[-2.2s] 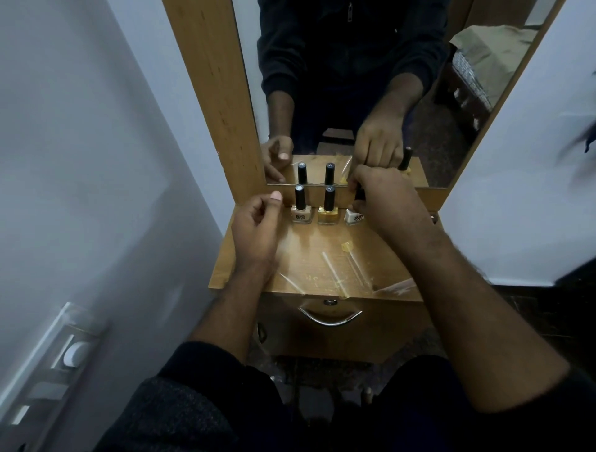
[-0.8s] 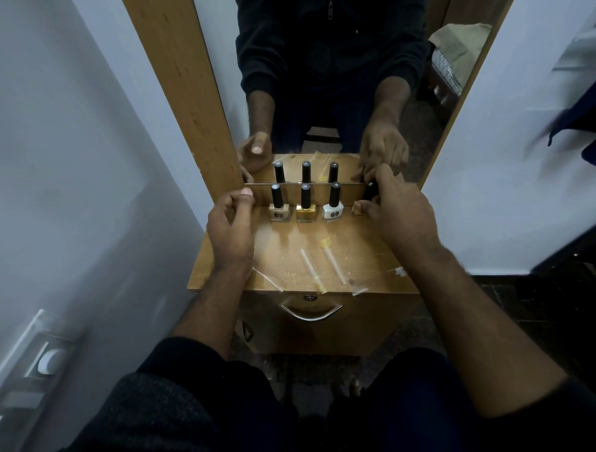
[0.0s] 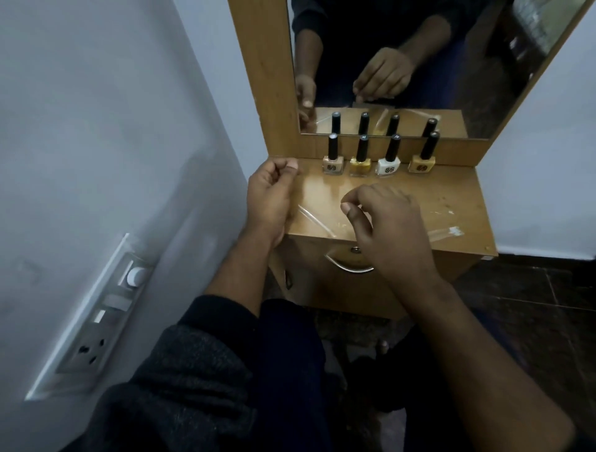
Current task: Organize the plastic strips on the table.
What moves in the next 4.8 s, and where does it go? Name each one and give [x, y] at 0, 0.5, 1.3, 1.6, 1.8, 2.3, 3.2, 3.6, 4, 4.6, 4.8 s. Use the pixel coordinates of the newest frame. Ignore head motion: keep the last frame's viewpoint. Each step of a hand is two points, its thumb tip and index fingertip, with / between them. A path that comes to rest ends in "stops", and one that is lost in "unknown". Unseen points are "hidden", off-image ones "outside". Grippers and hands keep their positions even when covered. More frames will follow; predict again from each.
clear plastic strip: [318, 222] [307, 213] [308, 222] [305, 208] [283, 205] [296, 211] [315, 190] [318, 188] [324, 187] [324, 193] [324, 193]
left hand: [294, 166]/[299, 168] [275, 213]/[280, 196] [289, 225]/[292, 219] [290, 226]/[290, 217] [283, 228]/[274, 220] [282, 230]/[282, 221] [303, 225]/[304, 215] [308, 217]/[310, 203] [304, 215]/[305, 197] [319, 215]/[320, 199] [338, 224]/[339, 212]
right hand: [349, 205]/[347, 207] [301, 221]/[311, 197] [299, 230]/[296, 191] [329, 203]/[333, 173] [345, 199]/[344, 180] [297, 230]/[291, 225] [306, 219]/[307, 192] [310, 212]/[313, 187] [311, 210]/[311, 187] [379, 198]/[374, 181] [382, 201]/[375, 184]

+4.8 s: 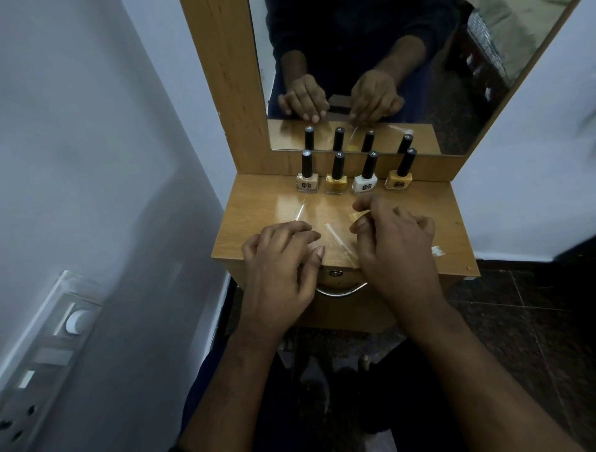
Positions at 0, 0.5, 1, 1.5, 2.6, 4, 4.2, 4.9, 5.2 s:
gold-tipped plastic strip: [340, 242] [340, 241] [342, 217] [333, 209] [341, 215] stops
orange-tipped plastic strip: [356, 219] [364, 231] [373, 233] [372, 231] [370, 228] [398, 217] stops
white-tipped plastic strip: [437, 252] [437, 252] [437, 252] [437, 252] [437, 252] [437, 252] [427, 256] [385, 250] [374, 237]
left hand: [316, 249]/[317, 236] [322, 254]/[323, 234] [350, 234]/[329, 221] [356, 229]/[327, 215] [359, 242]/[359, 225] [380, 246]/[378, 230] [405, 263]/[401, 245] [387, 283]/[366, 263] [388, 273]/[362, 253]
right hand: [362, 223]/[353, 205] [374, 216]/[365, 199] [385, 217]/[376, 205] [377, 218]/[372, 207] [385, 241]/[373, 224] [469, 216]/[466, 179] [485, 217]/[482, 182] [441, 222]/[427, 193] [429, 224]/[415, 194]

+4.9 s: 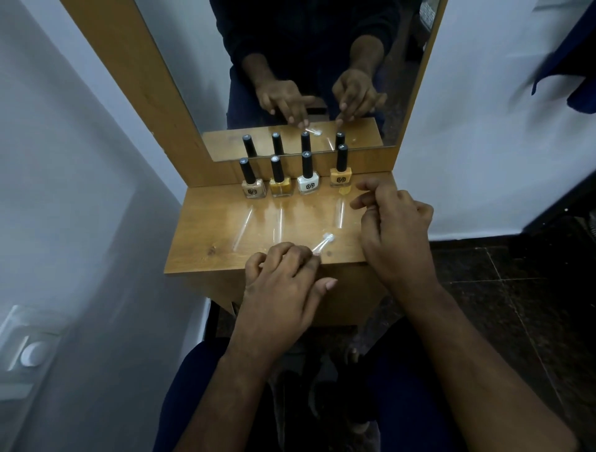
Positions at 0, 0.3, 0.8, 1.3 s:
white-tipped plastic strip: [321, 245] [312, 234] [308, 215] [309, 212]
left hand: [328, 276]/[314, 259] [329, 266]/[310, 250] [340, 241]/[314, 227] [345, 233]/[317, 213]
right hand: [371, 211]/[358, 185] [362, 214]/[348, 187] [358, 211]/[347, 191] [359, 208]/[349, 193]

